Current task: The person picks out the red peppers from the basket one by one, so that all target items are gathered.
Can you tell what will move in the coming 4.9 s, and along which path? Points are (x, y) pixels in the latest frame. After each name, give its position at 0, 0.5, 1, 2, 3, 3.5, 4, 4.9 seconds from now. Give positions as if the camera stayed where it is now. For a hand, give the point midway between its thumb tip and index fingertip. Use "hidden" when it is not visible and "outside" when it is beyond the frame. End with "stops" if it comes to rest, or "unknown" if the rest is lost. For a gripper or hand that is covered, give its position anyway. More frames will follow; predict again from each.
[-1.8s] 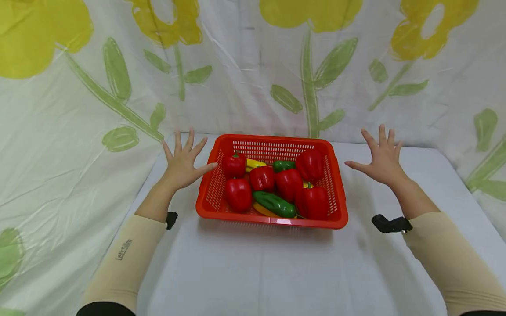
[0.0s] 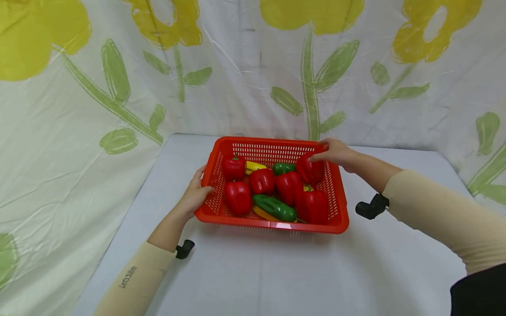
red bell pepper: (310, 169) (311, 170) (308, 169) (305, 168) (307, 165) (313, 163) (327, 160) (355, 158)
right hand: (310, 152) (303, 158) (297, 162) (290, 160) (291, 160) (296, 155) (313, 150) (345, 145)

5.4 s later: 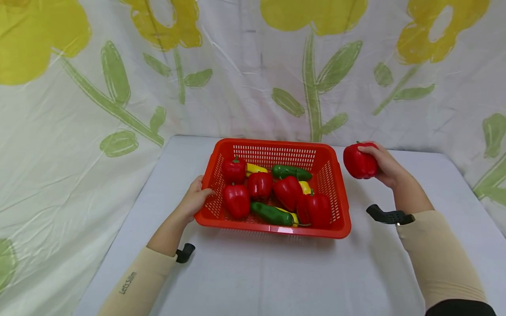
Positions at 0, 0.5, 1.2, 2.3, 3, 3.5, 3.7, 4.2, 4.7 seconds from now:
red bell pepper: (361, 161) (358, 162) (350, 165) (348, 171) stops
right hand: (356, 146) (355, 147) (343, 153) (343, 155) (344, 154) (360, 150) unknown

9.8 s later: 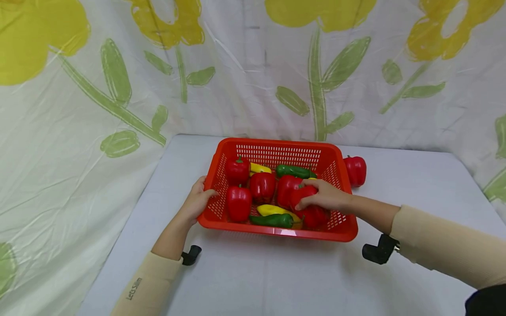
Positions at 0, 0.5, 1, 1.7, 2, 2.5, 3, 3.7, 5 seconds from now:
large red bell pepper: (309, 206) (314, 195) (325, 186) (343, 181) (354, 179) (368, 174) (385, 170) (392, 165) (386, 169)
right hand: (294, 198) (300, 188) (313, 178) (332, 171) (345, 167) (362, 159) (382, 152) (389, 151) (380, 154)

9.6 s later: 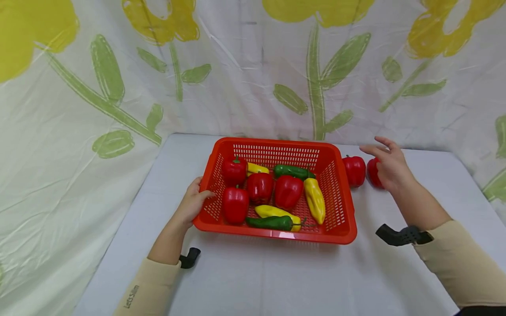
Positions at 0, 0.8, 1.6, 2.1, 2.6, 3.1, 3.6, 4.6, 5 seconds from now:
right hand: (368, 138) (324, 149) (295, 172) (288, 180) (279, 186) stops

